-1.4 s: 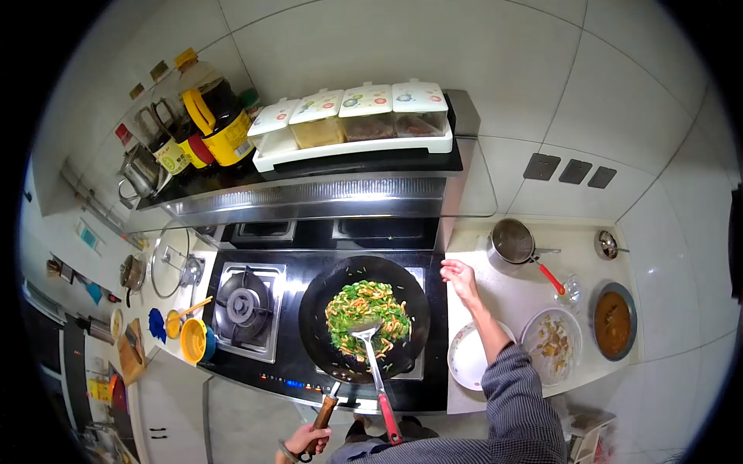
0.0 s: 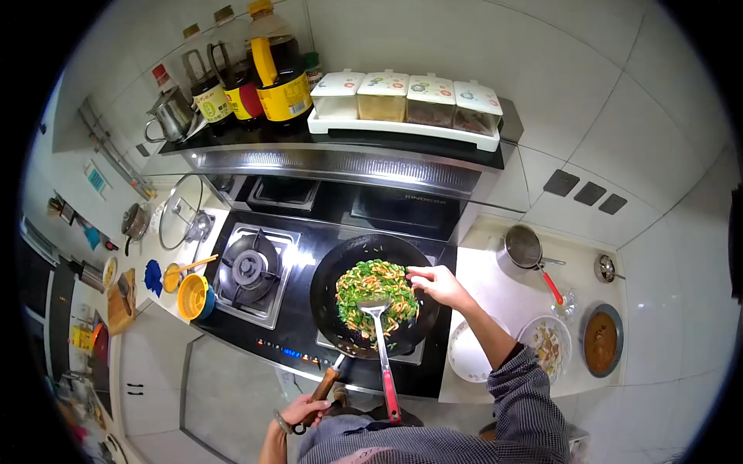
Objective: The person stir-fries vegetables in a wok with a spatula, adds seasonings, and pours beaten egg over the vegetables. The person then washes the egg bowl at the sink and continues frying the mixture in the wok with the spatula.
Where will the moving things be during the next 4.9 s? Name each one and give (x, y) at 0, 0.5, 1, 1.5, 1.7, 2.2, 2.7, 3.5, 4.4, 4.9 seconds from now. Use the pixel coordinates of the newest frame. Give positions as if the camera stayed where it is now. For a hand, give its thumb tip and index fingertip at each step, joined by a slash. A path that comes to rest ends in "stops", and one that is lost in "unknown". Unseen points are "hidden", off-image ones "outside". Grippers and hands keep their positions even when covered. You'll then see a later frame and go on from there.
black wok with wooden handle: (375, 297) (370, 298) (370, 298) (370, 298) (370, 298) (370, 298) (372, 296) (366, 299) (358, 302) (345, 304)
metal spatula with red handle: (382, 348) (382, 348) (382, 348) (381, 353) (384, 358) (389, 336) (373, 311) (385, 336) (356, 342) (383, 335)
left hand: (328, 404)/(323, 411) (334, 367)/(333, 349) (346, 345)/(353, 317) (344, 307)/(345, 299) (324, 304)/(326, 306) (313, 348)/(316, 338) (329, 409)/(331, 415) stops
right hand: (412, 281)/(408, 269) (402, 309)/(407, 303) (375, 324)/(374, 320) (383, 371)/(403, 360) (396, 395)/(401, 385) (399, 365)/(405, 359) (380, 323)/(382, 320) (414, 367)/(416, 356) (397, 367)/(397, 359) (421, 358)/(428, 354)

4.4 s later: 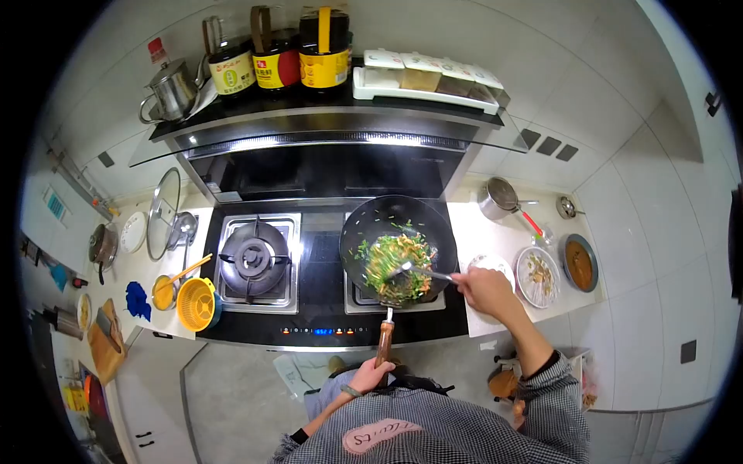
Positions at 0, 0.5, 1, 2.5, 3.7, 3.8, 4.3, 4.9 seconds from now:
metal spatula with red handle: (428, 273) (448, 261) (410, 264) (435, 273) stops
lidded seasoning box of white salt: (382, 68) (382, 68) (382, 68) (377, 65) (355, 301) (354, 299) (356, 295) (339, 281)
small clear seasoning spoon: hidden hidden hidden hidden hidden hidden (373, 289) (406, 248)
left hand: (391, 364)/(391, 368) (393, 365)/(390, 371) (394, 365)/(388, 371) (367, 348)/(351, 331) (373, 326)/(332, 284) (373, 327)/(329, 283) (372, 321)/(333, 281) (356, 301)/(315, 273)
right hand: (464, 286)/(459, 282) (477, 275)/(478, 273) (443, 281)/(437, 275) (376, 75)/(368, 46) (384, 328)/(372, 314) (379, 327)/(367, 313) (381, 293)/(380, 288) (430, 244)/(425, 242)

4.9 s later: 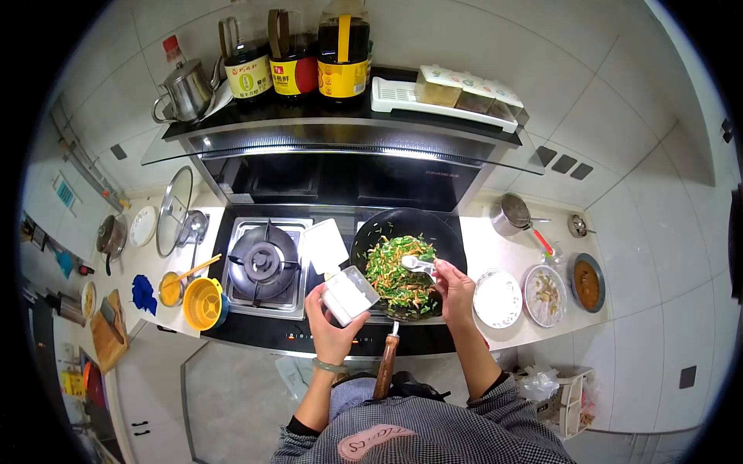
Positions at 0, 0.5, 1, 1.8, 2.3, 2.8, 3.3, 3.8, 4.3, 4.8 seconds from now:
lidded seasoning box of white salt: (348, 295) hidden hidden (327, 302) (343, 299) (363, 306) (353, 302) (381, 316) (397, 289) (402, 70)
small clear seasoning spoon: (417, 266) (420, 242) (432, 245) (442, 232) (435, 240) (380, 303) (415, 269) hidden hidden hidden
right hand: (441, 263)/(436, 261) (439, 244)/(437, 241) (450, 247)/(447, 244) (458, 234)/(455, 233) (454, 248)/(451, 243) (391, 305)/(389, 298) (428, 272)/(428, 265) (400, 318)/(406, 284) (407, 322)/(400, 275) (402, 83)/(400, 50)

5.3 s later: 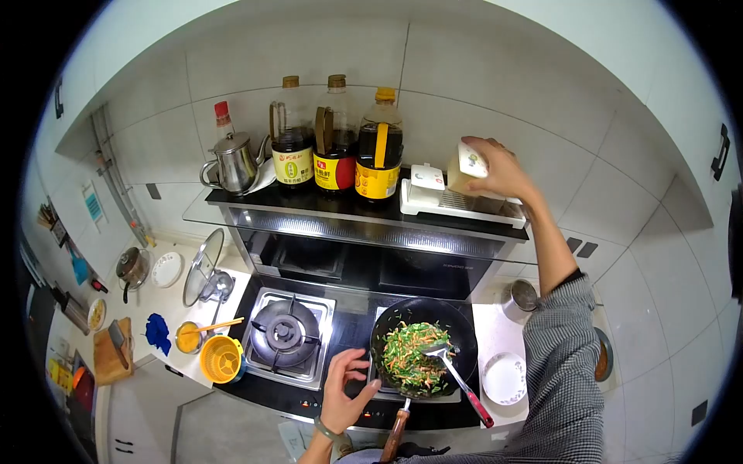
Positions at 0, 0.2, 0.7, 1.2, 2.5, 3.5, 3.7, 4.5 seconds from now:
lidded seasoning box of yellow granules: (468, 169) (424, 293) (393, 387) (386, 388) (371, 378) (424, 388) (440, 360) (465, 191)
small clear seasoning spoon: hidden hidden hidden (393, 395) (445, 347) hidden hidden hidden
left hand: (376, 383)/(359, 352) (416, 370)/(377, 315) (400, 405)/(380, 369) (396, 405)/(376, 373) (382, 394)/(355, 364) (426, 412)/(417, 368) (444, 391)/(433, 340) (455, 204)/(451, 154)
right hand: (469, 188)/(467, 140) (424, 326)/(417, 262) (415, 401)/(419, 390) (405, 402)/(411, 400) (458, 350)/(458, 351) (455, 356)/(456, 332) (492, 365)/(485, 340) (484, 409)/(489, 395)

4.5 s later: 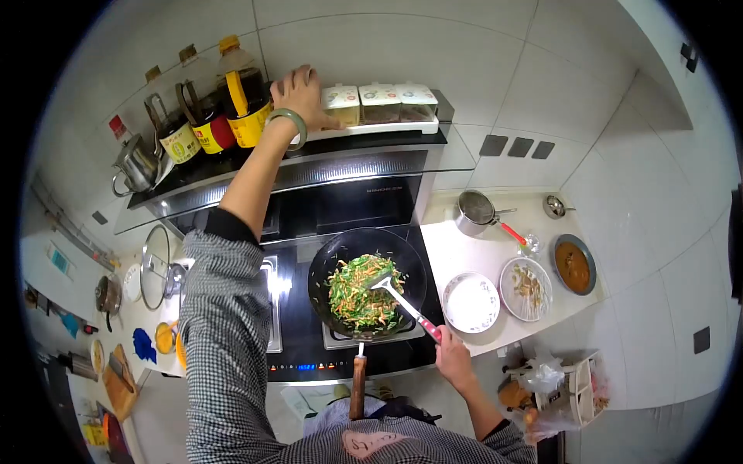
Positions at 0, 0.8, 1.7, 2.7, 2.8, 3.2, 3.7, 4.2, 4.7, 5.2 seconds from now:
metal spatula with red handle: (409, 309) (371, 300) (390, 301) (386, 314) (400, 324) (413, 281) (385, 320) (386, 313) (361, 276) (394, 316)
left hand: (336, 123)/(319, 72) (370, 384)/(367, 394) (369, 387)/(365, 396) stops
right hand: (439, 346)/(442, 329) (395, 333)/(392, 315) (422, 325)/(420, 312) (432, 329)/(423, 319) (446, 333)/(437, 320) (449, 288)/(452, 291) (426, 328)/(417, 317) (419, 332)/(415, 322) (399, 276)/(402, 281) (451, 326)/(441, 314)

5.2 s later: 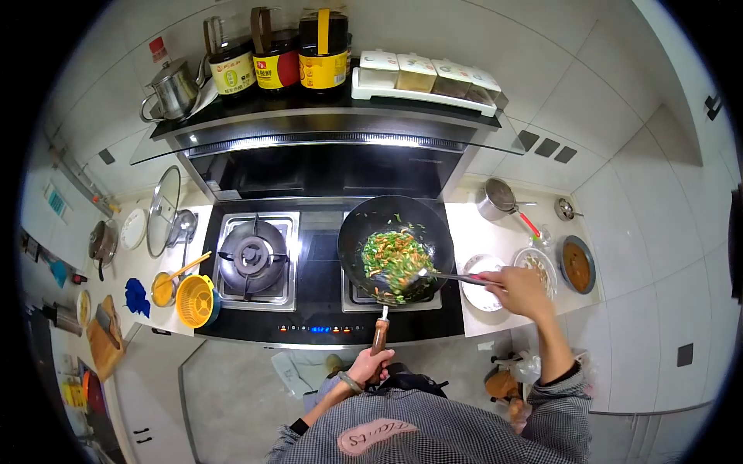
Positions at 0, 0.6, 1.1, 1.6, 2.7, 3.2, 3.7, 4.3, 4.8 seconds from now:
metal spatula with red handle: (441, 276) (458, 244) (437, 279) (430, 268) (448, 278) (444, 232) (437, 283) (451, 273) (429, 227)
right hand: (494, 291)/(485, 279) (490, 253)/(491, 261) (477, 290)/(470, 279) (462, 289)/(458, 282) (499, 288)/(494, 277) (476, 236)/(480, 244) (478, 291)/(473, 282) (497, 283)/(493, 274) (465, 226)/(470, 232)

